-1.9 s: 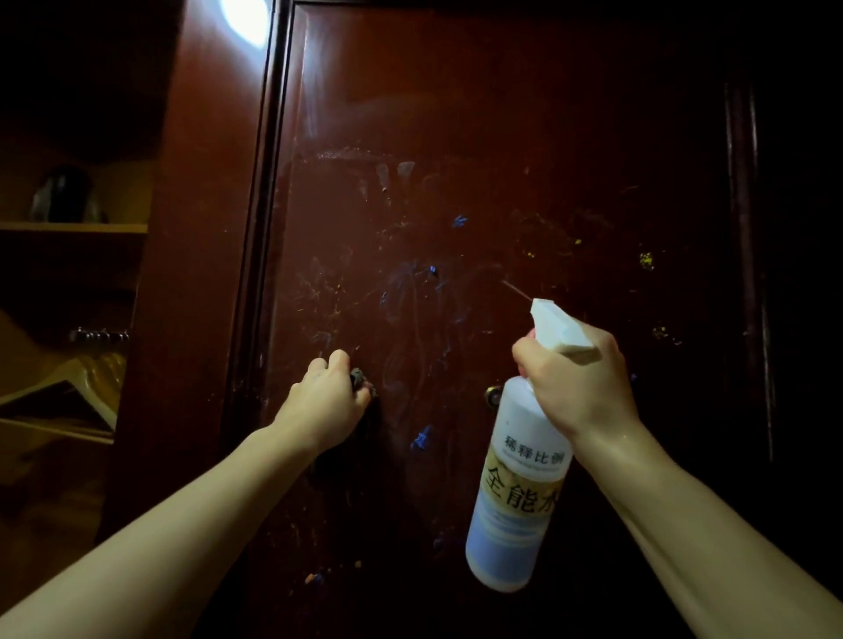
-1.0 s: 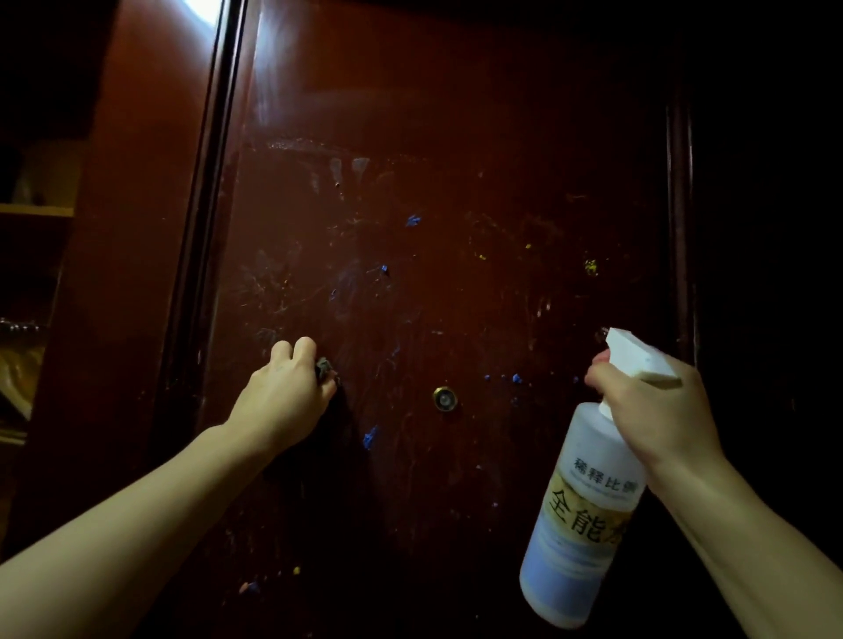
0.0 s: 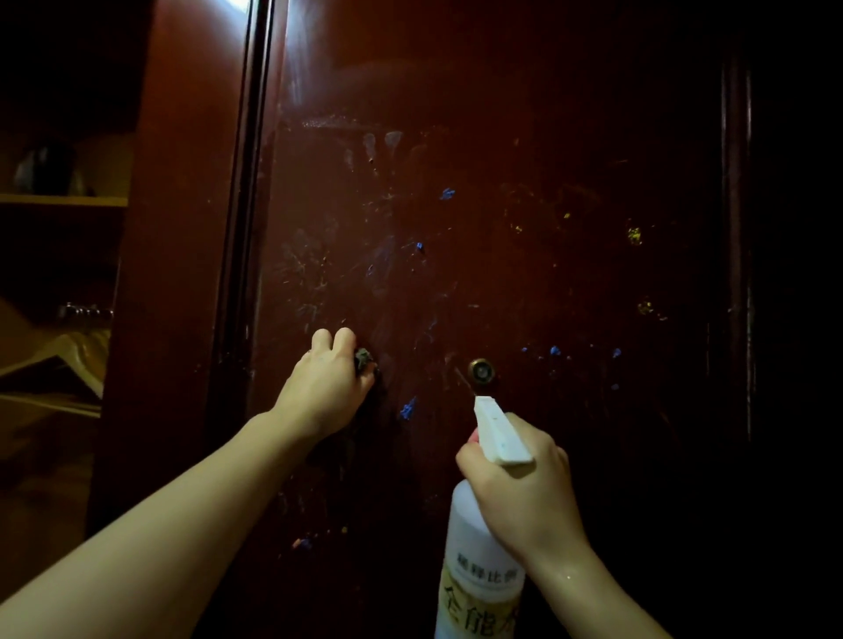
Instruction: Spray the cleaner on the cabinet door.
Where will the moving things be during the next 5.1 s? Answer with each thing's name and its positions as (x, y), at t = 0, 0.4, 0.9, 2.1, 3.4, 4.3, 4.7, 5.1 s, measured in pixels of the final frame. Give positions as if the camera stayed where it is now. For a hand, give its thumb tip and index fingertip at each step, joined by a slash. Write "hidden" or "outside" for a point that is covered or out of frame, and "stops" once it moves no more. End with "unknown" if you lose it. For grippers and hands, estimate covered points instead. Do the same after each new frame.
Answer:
white spray bottle of cleaner: (482, 567) (441, 606) outside outside outside outside outside outside
dark green cloth: (364, 361) (363, 365) (361, 366) (358, 392) (350, 417) (357, 430) (358, 428) (389, 427)
left hand: (374, 362)/(350, 353) (373, 365)/(348, 356) (371, 369)/(345, 357) (367, 396)/(343, 380) (353, 430)/(339, 398) (357, 436)/(338, 396) (355, 434)/(335, 398) (396, 435)/(365, 405)
right hand: (468, 447)/(475, 461) (420, 480)/(426, 490) (452, 495)/(453, 497) (605, 512)/(603, 509) (355, 614)/(362, 627) (429, 591)/(429, 589) (501, 582)/(499, 580) (561, 573)/(560, 573)

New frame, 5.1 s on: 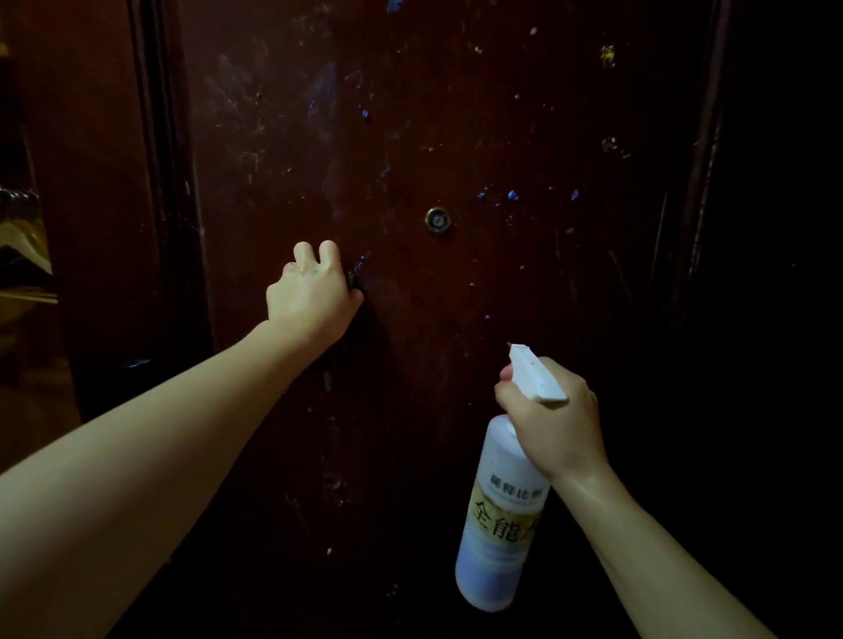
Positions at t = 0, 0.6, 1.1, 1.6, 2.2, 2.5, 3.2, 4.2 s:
white spray bottle of cleaner: (507, 498) (580, 500) (596, 547) outside outside outside outside outside
dark green cloth: (350, 281) (350, 281) (351, 290) (349, 304) (348, 341) (347, 354) (340, 367) (335, 385)
left hand: (357, 287)/(325, 261) (356, 287)/(325, 260) (357, 301)/(327, 270) (353, 314)/(331, 281) (352, 353)/(335, 322) (351, 364)/(335, 336) (340, 374)/(331, 349) (337, 390)/(325, 365)
right hand: (501, 383)/(499, 382) (586, 391)/(589, 405) (575, 425)/(575, 426) (523, 517)/(525, 525) (493, 558)/(500, 565) (474, 571)/(483, 581) (381, 574)/(390, 584) (454, 569)/(460, 570)

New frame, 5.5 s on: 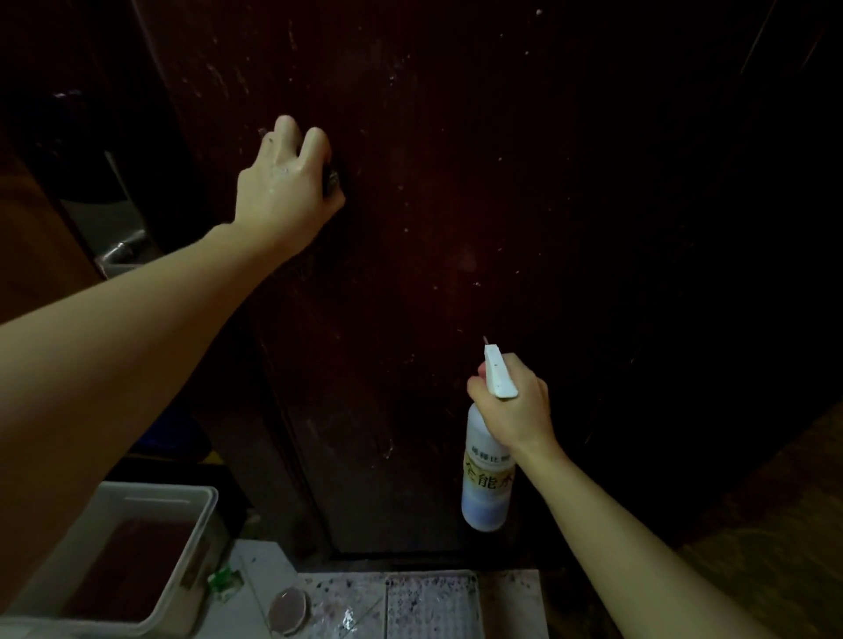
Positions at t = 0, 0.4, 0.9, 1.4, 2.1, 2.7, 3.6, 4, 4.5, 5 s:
white spray bottle of cleaner: (489, 456) (477, 457) (471, 466) (438, 464) (468, 474) (510, 500) (494, 538) (482, 543) (477, 558) (480, 557)
dark green cloth: (331, 181) (332, 197) (336, 212) (341, 227) (342, 249) (353, 276) (362, 300) (365, 319) (371, 326) (372, 339)
left hand: (333, 184)/(316, 152) (333, 201)/(316, 169) (338, 220)/(320, 191) (342, 235)/(325, 209) (345, 258)/(329, 229) (353, 287)/(341, 260) (360, 308)/(351, 278) (359, 331)/(355, 299) (362, 338)/(360, 305) (366, 345)/(363, 313)
right hand: (472, 378)/(480, 378) (461, 381)/(468, 376) (450, 387)/(456, 387) (425, 384)/(429, 384) (457, 396)/(464, 400) (502, 426)/(507, 425) (494, 458)/(501, 465) (487, 466)/(492, 469) (484, 479)/(490, 494) (473, 483)/(482, 492)

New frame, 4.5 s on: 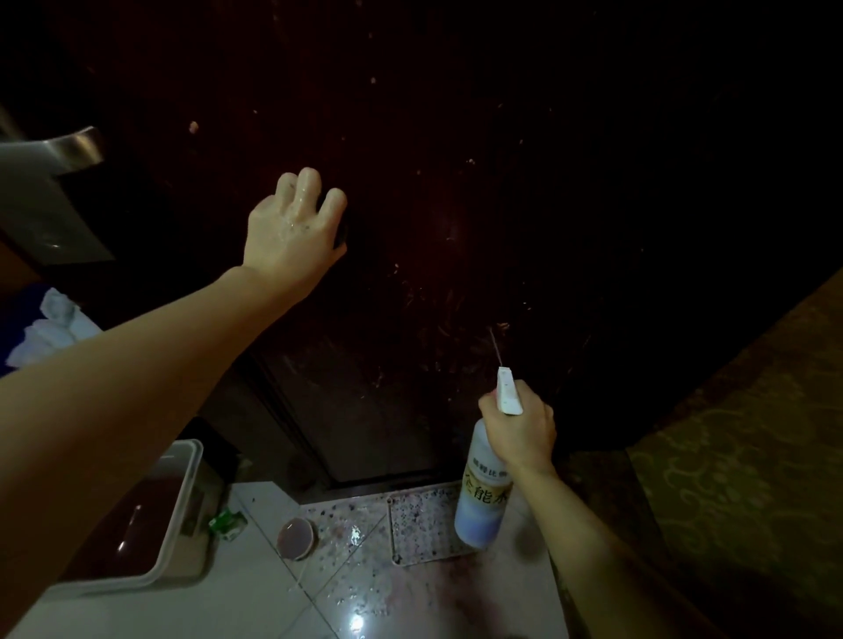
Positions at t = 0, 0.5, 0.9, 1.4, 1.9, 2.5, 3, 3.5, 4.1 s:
white spray bottle of cleaner: (489, 472) (492, 470) (483, 445) (428, 455) (384, 469) (383, 476) (419, 484) (454, 473) (455, 494)
dark green cloth: (341, 232) (344, 249) (342, 249) (338, 281) (332, 297) (337, 324) (349, 336) (362, 346) (366, 351)
left hand: (332, 248)/(323, 205) (338, 258)/(328, 216) (345, 253)/(325, 225) (342, 287)/(324, 261) (338, 304)/(323, 281) (341, 328)/(325, 311) (352, 340)/(336, 322) (362, 350)/(348, 332) (367, 356)/(353, 338)
right hand: (489, 393)/(497, 407) (476, 398)/(488, 406) (472, 380)/(480, 389) (415, 398)/(420, 402) (362, 424)/(370, 429) (362, 431)/(368, 432) (408, 437)/(414, 446) (459, 428)/(462, 440) (451, 451)/(453, 454)

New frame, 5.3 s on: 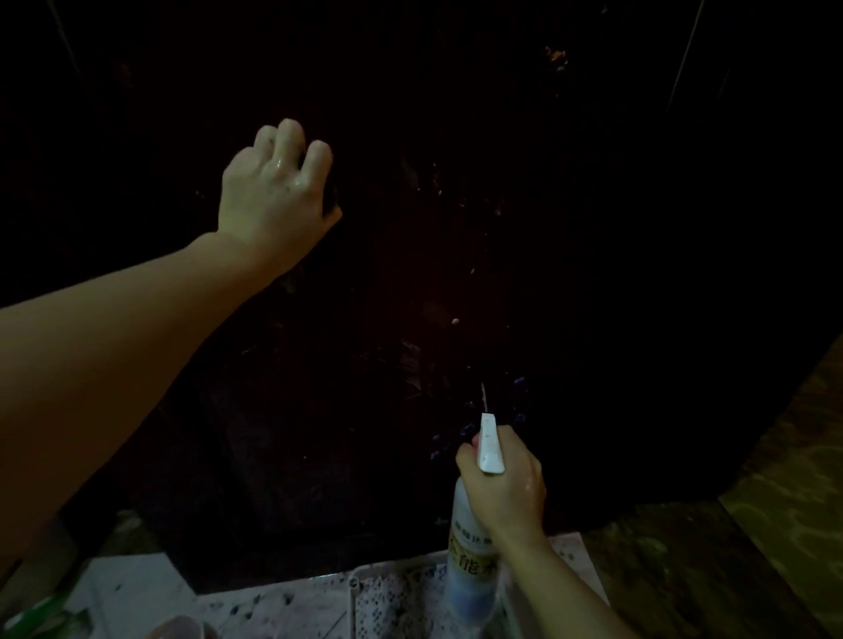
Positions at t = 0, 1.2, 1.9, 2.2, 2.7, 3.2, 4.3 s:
white spray bottle of cleaner: (473, 540) (465, 564) (439, 579) (454, 577) (433, 574) (471, 576) (420, 575)
dark green cloth: (329, 198) (341, 270) (345, 295) (350, 303) (353, 330) (352, 338) (356, 352)
left hand: (329, 198)/(308, 156) (336, 274)/(327, 231) (340, 302)/(332, 259) (342, 311)/(335, 268) (354, 327)/(343, 291) (357, 336)/(345, 300) (357, 349)/(349, 314)
right hand: (463, 445)/(475, 452) (452, 474)/(465, 481) (429, 485)/(444, 496) (437, 489)/(452, 499) (420, 483)/(435, 490) (457, 486)/(473, 495) (393, 490)/(412, 498)

